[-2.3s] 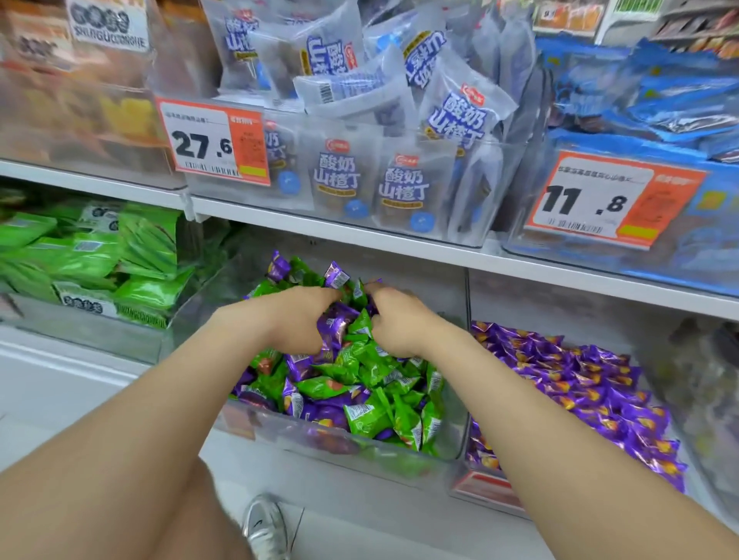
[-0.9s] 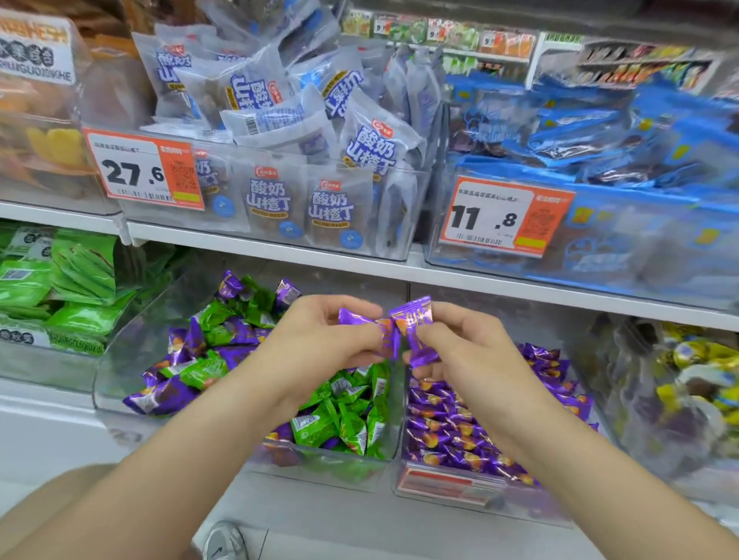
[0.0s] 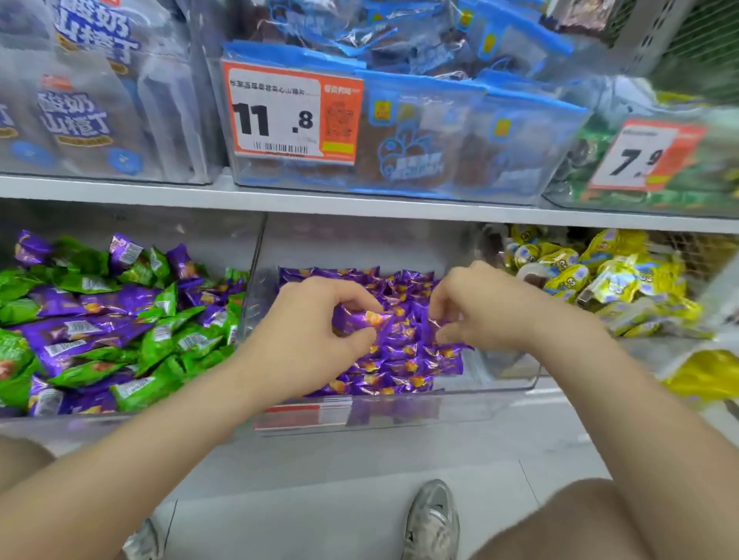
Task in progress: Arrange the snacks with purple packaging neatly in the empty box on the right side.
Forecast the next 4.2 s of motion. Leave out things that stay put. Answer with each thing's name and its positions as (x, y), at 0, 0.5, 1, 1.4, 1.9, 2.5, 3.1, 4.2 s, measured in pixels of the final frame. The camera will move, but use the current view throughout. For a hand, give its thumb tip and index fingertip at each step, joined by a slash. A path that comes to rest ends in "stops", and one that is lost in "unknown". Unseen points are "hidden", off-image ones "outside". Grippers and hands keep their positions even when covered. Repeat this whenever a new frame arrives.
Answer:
small purple snack packet: (434, 331) (444, 357) (444, 351) hidden hidden hidden hidden hidden
small purple snack packet: (364, 321) (391, 346) (394, 348) (432, 340) (443, 371) hidden hidden hidden
small purple snack packet: hidden hidden hidden hidden hidden hidden (125, 302) (135, 287)
left hand: (374, 328)/(383, 315) (390, 351)/(401, 337) (383, 353)/(402, 329) (407, 352)/(413, 330) (392, 368)/(412, 380) (319, 302)/(328, 295) (47, 344)/(116, 310) (183, 274)/(199, 273)
right hand: (436, 341)/(436, 323) (466, 374)/(447, 364) (434, 338)/(447, 339) (437, 342)/(439, 334) (458, 382)/(449, 373) (364, 321)/(336, 329) (179, 339)/(178, 342) (219, 272)/(210, 261)

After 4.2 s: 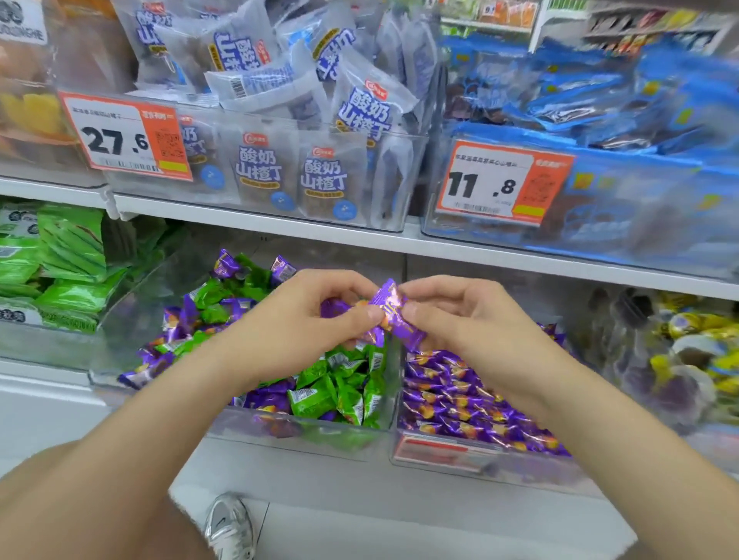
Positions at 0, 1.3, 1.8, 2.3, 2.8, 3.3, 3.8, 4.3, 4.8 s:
small purple snack packet: (396, 314) (579, 443) hidden hidden hidden hidden hidden hidden hidden
small purple snack packet: (344, 315) (528, 404) (506, 368) (454, 320) (421, 305) (422, 303) hidden hidden hidden
small purple snack packet: (282, 270) (282, 270) (282, 270) (282, 270) (282, 270) (282, 270) (282, 270) (290, 268) (309, 285)
left hand: (383, 309)/(392, 310) (531, 414)/(556, 406) (514, 386)/(507, 361) (420, 336)/(404, 303) (420, 331)/(405, 309) (421, 332)/(404, 312) (332, 313)/(334, 324) (271, 282)/(273, 264) (272, 290)/(279, 278)
right hand: (407, 310)/(398, 300) (624, 459)/(607, 461) (510, 376)/(502, 366) (458, 317)/(458, 313) (432, 302)/(426, 298) (432, 302)/(431, 285) (411, 306)/(399, 306) (325, 294)/(331, 287) (302, 300)/(320, 290)

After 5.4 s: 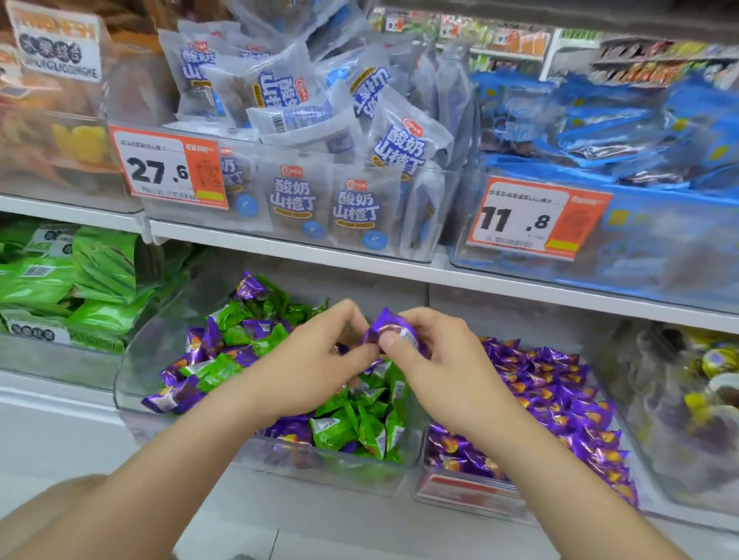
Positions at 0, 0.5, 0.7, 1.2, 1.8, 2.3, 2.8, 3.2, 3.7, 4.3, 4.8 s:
small purple snack packet: (396, 330) (463, 327) (457, 328) (438, 326) (444, 325) (452, 324) stops
small purple snack packet: (367, 343) (413, 340) (420, 340) (411, 334) (437, 333) (476, 332) (449, 339) (443, 341) hidden hidden hidden
small purple snack packet: (249, 288) (249, 288) (249, 288) (249, 288) (249, 288) (249, 288) (249, 288) (249, 288) (249, 288) (263, 303) (274, 317)
left hand: (378, 348)/(364, 346) (413, 359)/(411, 327) (425, 359)/(421, 334) (411, 348)/(407, 328) (426, 351)/(423, 323) (428, 344)/(428, 320) (428, 350)/(428, 339) (430, 352)/(428, 344) (334, 336)/(319, 323) (242, 309)/(257, 287) (259, 324)/(271, 312)
right hand: (382, 337)/(383, 334) (469, 334)/(468, 348) (469, 339)/(483, 334) (443, 342)/(439, 321) (456, 320)/(442, 341) (475, 331)/(479, 327) (448, 343)/(441, 331) (456, 340)/(446, 333) (402, 345)/(391, 349) (304, 330)/(301, 311) (304, 337)/(297, 316)

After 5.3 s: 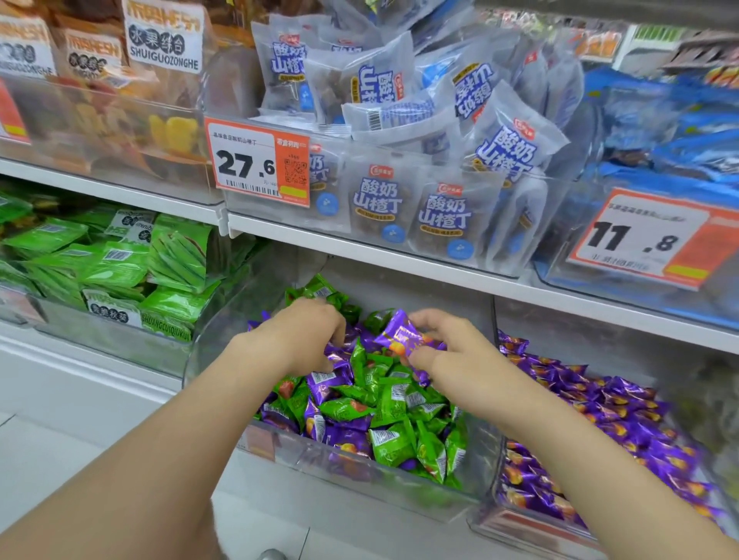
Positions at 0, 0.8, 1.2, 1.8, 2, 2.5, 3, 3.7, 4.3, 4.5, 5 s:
small purple snack packet: (403, 337) (533, 368) (513, 371) hidden hidden hidden hidden hidden hidden hidden hidden
small purple snack packet: hidden (484, 361) (494, 346) (522, 364) (554, 378) (520, 381) hidden hidden hidden hidden hidden
small purple snack packet: (371, 339) (468, 385) (469, 374) (493, 353) (497, 361) (501, 360) (514, 360) (523, 394) (515, 398) (516, 399) hidden
left hand: (334, 365)/(339, 342) (488, 360)/(483, 356) (475, 344)/(485, 341) (529, 365)/(530, 349) (517, 356)/(503, 345) (508, 339)/(498, 351) (505, 357)/(508, 352) (501, 378)/(498, 371) (502, 381)/(499, 371) (502, 381)/(499, 371) (317, 358)/(307, 340)
right hand: (408, 354)/(392, 339) (540, 366)/(538, 355) (517, 371)/(513, 361) (538, 350)/(512, 363) (554, 387)/(546, 362) (516, 391)/(522, 366) (535, 348)/(537, 374) (510, 397)/(515, 380) (504, 406)/(507, 381) (527, 397)/(515, 376) (398, 403)/(385, 392)

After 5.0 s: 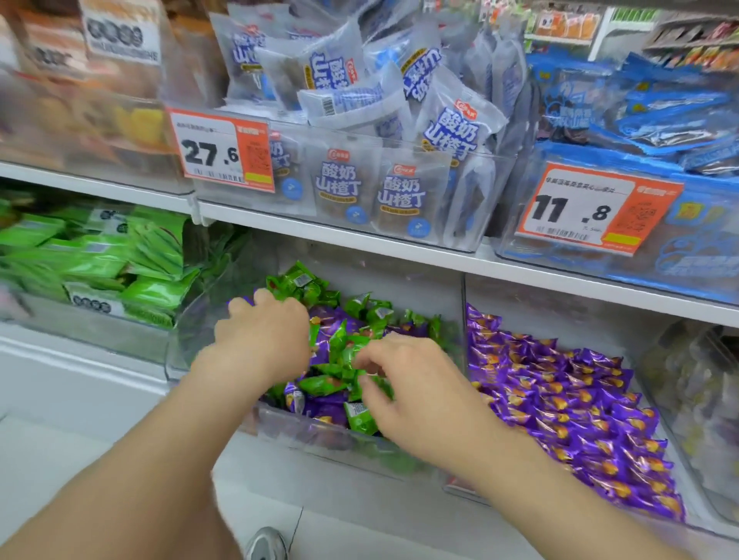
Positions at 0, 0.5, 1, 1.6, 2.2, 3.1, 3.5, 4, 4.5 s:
small purple snack packet: hidden (303, 352) (326, 313) (415, 316) (480, 375) (495, 393) hidden hidden hidden
small purple snack packet: hidden hidden hidden (384, 327) (454, 333) (489, 351) (500, 379) (482, 408) hidden
left hand: (292, 338)/(283, 323) (255, 352)/(259, 308) (281, 303)/(292, 303) (384, 296)/(392, 307) (467, 313)/(445, 347) (481, 343)/(479, 340) (470, 332)/(467, 330) (469, 352)/(463, 338) (419, 344)/(416, 354)
right hand: (364, 374)/(353, 365) (290, 363)/(296, 348) (329, 289)/(332, 299) (411, 306)/(397, 298) (487, 371)/(486, 366) (504, 334)/(489, 336) (508, 374)/(513, 380) (482, 398)/(481, 392) (498, 352)/(477, 359)

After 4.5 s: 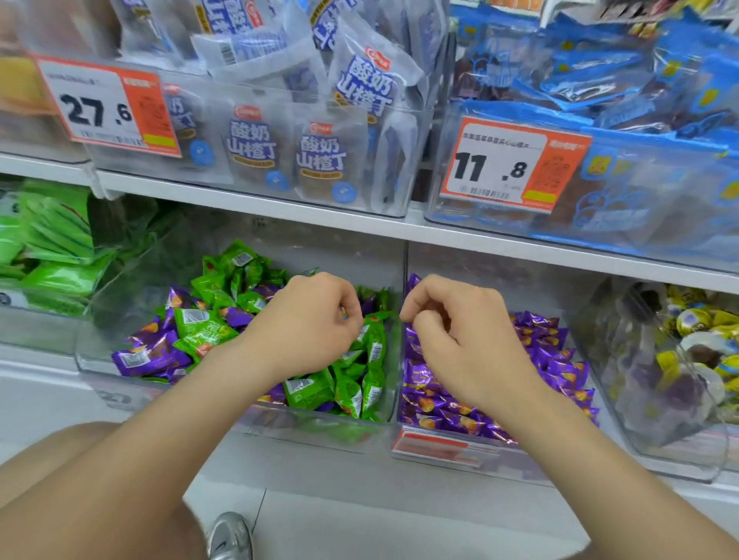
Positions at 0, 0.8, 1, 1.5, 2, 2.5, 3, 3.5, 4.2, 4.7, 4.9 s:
small purple snack packet: hidden hidden hidden (274, 370) (284, 302) (380, 288) (450, 345) (423, 381) (428, 392) hidden hidden
small purple snack packet: hidden hidden (254, 324) (259, 324) (239, 294) (312, 282) (393, 302) (410, 318) (425, 330) (448, 357) (438, 396)
small green snack packet: hidden (278, 330) (300, 297) (308, 298) hidden hidden hidden hidden hidden hidden hidden
left hand: (357, 315)/(355, 325) (215, 371)/(232, 320) (222, 345)/(235, 318) (253, 326)/(230, 318) (258, 300)/(258, 292) (334, 304)/(335, 268) (394, 286)/(389, 321) (415, 293)/(408, 325) (428, 295)/(420, 324) (425, 310)/(410, 318) (420, 338)/(413, 319)
right hand: (431, 317)/(410, 325) (268, 332)/(266, 306) (315, 298)/(320, 272) (256, 379)/(260, 351) (303, 283)/(281, 288) (372, 275)/(375, 266) (445, 358)/(447, 335) (431, 386)/(422, 364) (425, 332)/(420, 310) (449, 359)/(452, 350) (445, 406)/(443, 392)

